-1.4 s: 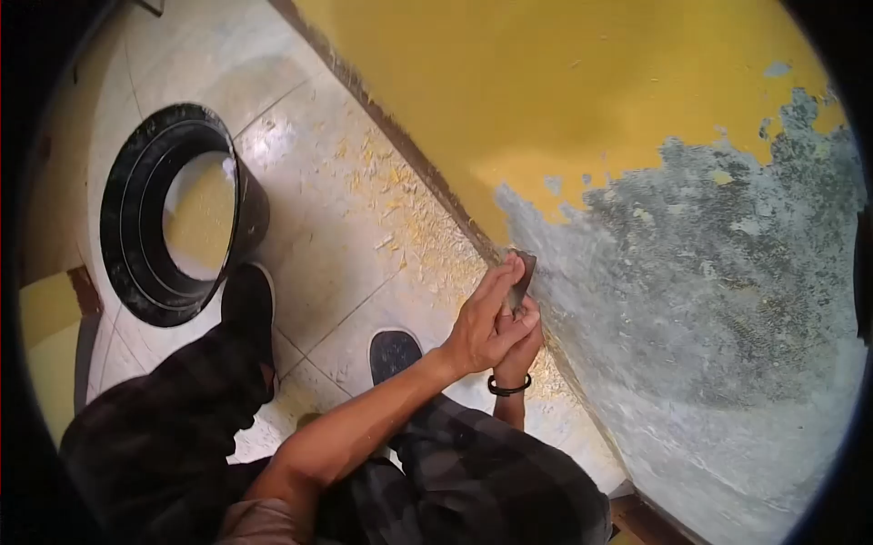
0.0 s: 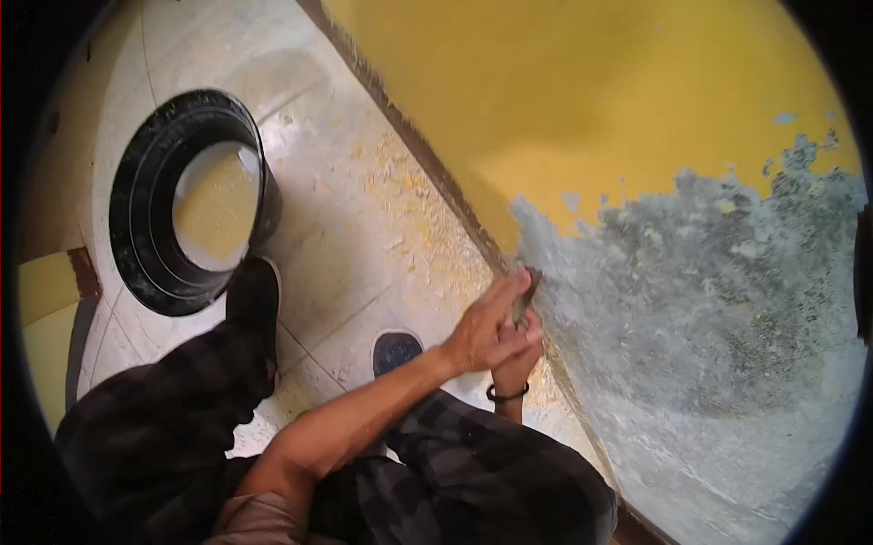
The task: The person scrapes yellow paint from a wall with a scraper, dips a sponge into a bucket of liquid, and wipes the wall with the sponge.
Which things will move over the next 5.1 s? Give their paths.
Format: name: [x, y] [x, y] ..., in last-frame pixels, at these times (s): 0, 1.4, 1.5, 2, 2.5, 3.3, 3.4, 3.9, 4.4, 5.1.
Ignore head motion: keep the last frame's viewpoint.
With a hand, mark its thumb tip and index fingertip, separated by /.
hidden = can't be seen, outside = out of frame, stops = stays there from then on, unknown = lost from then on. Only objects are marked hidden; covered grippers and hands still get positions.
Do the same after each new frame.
metal paint scraper: [521, 300] [516, 293] [503, 270] [509, 282] [519, 292] [512, 277] [506, 282] [522, 297] [513, 297] [507, 287]
left hand: [533, 335]/[526, 280] [528, 322]/[518, 270] [519, 296]/[505, 246] [526, 311]/[516, 263] [533, 327]/[526, 277] [525, 307]/[512, 257] [520, 309]/[511, 260] [529, 327]/[526, 278] [525, 319]/[516, 270] [520, 313]/[510, 265]
right hand: [509, 321]/[515, 311] [507, 305]/[513, 291] [501, 288]/[507, 275] [504, 298]/[509, 289] [512, 310]/[516, 302] [505, 293]/[512, 283] [497, 307]/[504, 297] [513, 317]/[521, 300] [506, 316]/[510, 307] [497, 314]/[500, 307]

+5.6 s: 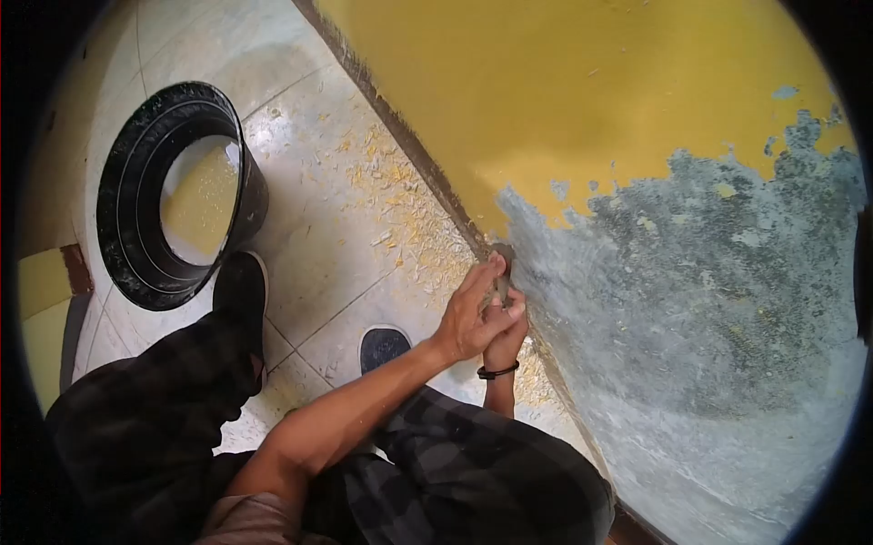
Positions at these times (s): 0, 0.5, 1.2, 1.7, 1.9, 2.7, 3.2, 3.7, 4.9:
metal paint scraper: [502, 278] [500, 294] [492, 282] [487, 277] [491, 279] [487, 267] [488, 270] [489, 281] [487, 274]
left hand: [514, 308]/[503, 263] [512, 319]/[507, 275] [508, 306]/[495, 267] [502, 298]/[491, 258] [508, 302]/[495, 259] [504, 298]/[488, 254] [502, 289]/[490, 249] [505, 302]/[494, 261] [506, 297]/[492, 255]
right hand: [494, 298]/[499, 293] [489, 311]/[497, 306] [482, 300]/[490, 297] [472, 293]/[481, 285] [483, 293]/[491, 288] [475, 292]/[483, 288] [483, 282]/[492, 275] [478, 291]/[487, 286] [483, 287]/[490, 276]

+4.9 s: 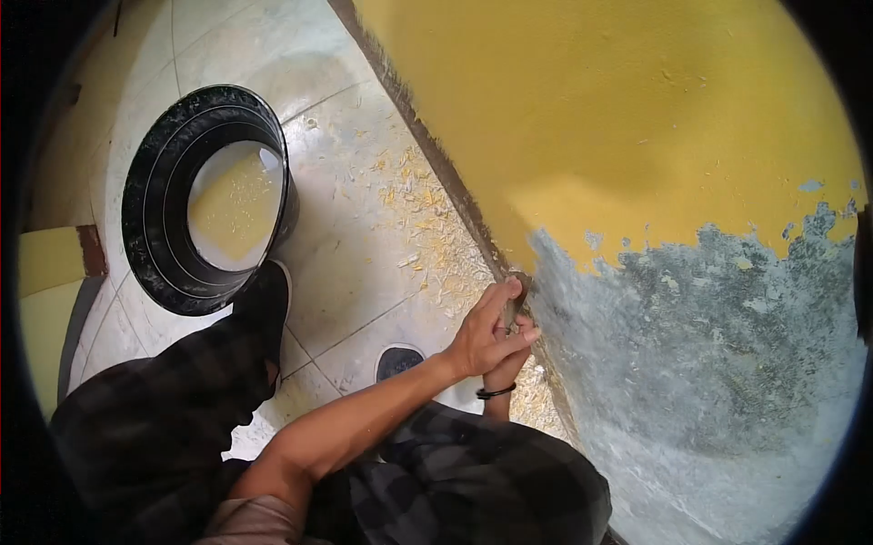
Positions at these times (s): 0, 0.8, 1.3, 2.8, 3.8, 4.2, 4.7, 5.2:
metal paint scraper: [511, 307] [509, 301] [507, 295] [494, 286] [525, 316] [515, 309] [522, 315] [513, 302]
left hand: [529, 331]/[519, 289] [530, 329]/[515, 284] [521, 318]/[511, 275] [515, 306]/[506, 265] [542, 345]/[533, 298] [535, 335]/[527, 289] [535, 346]/[528, 300] [528, 337]/[520, 288]
right hand: [506, 318]/[514, 308] [493, 317]/[506, 309] [496, 310]/[501, 307] [489, 299]/[489, 296] [511, 326]/[520, 326] [506, 323]/[515, 323] [506, 329]/[509, 329] [496, 323]/[502, 320]

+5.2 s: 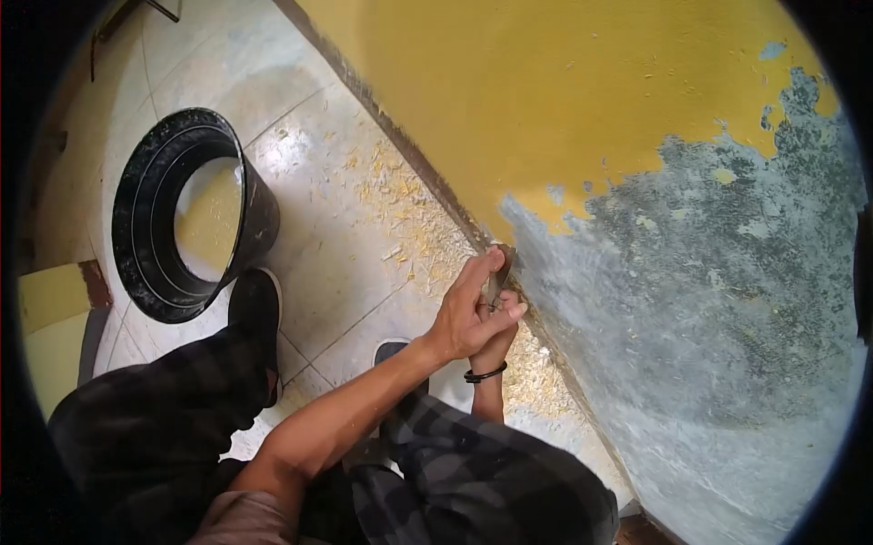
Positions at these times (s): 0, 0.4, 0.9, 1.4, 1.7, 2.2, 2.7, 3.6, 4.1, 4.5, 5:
metal paint scraper: [496, 281] [504, 286] [501, 284] [504, 286] [500, 276] [506, 291] stops
left hand: [513, 314]/[499, 264] [521, 314]/[509, 265] [516, 310]/[503, 264] [523, 312]/[510, 264] [519, 303]/[498, 254] [520, 320]/[506, 269] [528, 331]/[518, 273] [520, 318]/[509, 267] [521, 315]/[510, 258] [523, 324]/[516, 272] [524, 317]/[512, 264]
right hand: [484, 305]/[491, 301] [495, 298]/[498, 299] [483, 303]/[492, 305] [489, 301]/[496, 299] [484, 277]/[489, 273] [493, 315]/[497, 295] [497, 316]/[503, 300] [490, 306]/[500, 296] [497, 302]/[507, 293] stops

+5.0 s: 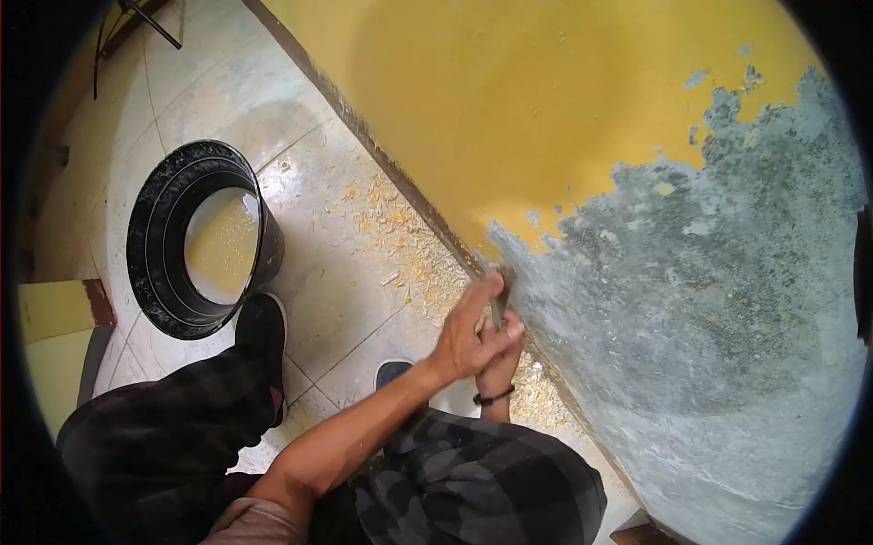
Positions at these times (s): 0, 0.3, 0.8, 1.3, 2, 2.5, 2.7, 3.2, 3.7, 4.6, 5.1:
metal paint scraper: [498, 302] [498, 302] [484, 293] [483, 286] [466, 276] [483, 292] [504, 300] [503, 295] [502, 300] [486, 286] [491, 305]
left hand: [512, 328]/[499, 282] [510, 326]/[498, 280] [501, 319]/[486, 278] [498, 311]/[482, 273] [483, 295]/[470, 258] [499, 318]/[484, 271] [516, 335]/[504, 283] [517, 330]/[509, 280] [517, 331]/[502, 281] [503, 309]/[489, 273] [492, 304]/[492, 284]
right hand: [489, 318]/[497, 312] [488, 317]/[497, 309] [476, 314]/[484, 305] [478, 304]/[483, 296] [465, 307]/[473, 298] [474, 310]/[482, 302] [493, 326]/[496, 319] [499, 317]/[504, 311] [495, 319]/[497, 310] [481, 306]/[484, 309] [475, 321]/[490, 301]

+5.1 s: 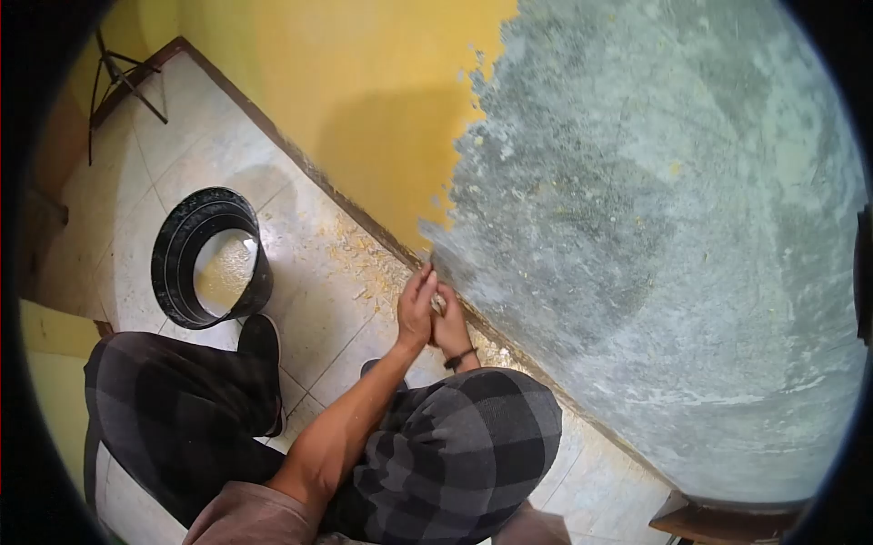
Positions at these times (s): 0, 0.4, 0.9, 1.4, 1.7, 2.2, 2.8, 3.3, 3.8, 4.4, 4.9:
metal paint scraper: [432, 283] [437, 306] [438, 283] [440, 276] [434, 273] [435, 276] [442, 276] [450, 272] [431, 260] [447, 270] [457, 266]
left hand: [429, 277]/[430, 268] [444, 311]/[430, 300] [427, 275]/[442, 290] [430, 268]/[442, 279] [429, 267]/[438, 279] [431, 265]/[439, 278] [431, 263]/[449, 285] [436, 259]/[447, 271] [423, 250]/[434, 263] [434, 259]/[448, 275] [442, 248]/[455, 274]
right hand: [423, 300]/[432, 282] [436, 317]/[443, 302] [430, 302]/[435, 289] [435, 291]/[439, 284] [424, 291]/[428, 287] [423, 289]/[428, 289] [440, 300]/[449, 281] [446, 295]/[453, 281] [431, 282]/[438, 270] [444, 293]/[450, 280] [450, 290]/[457, 278]

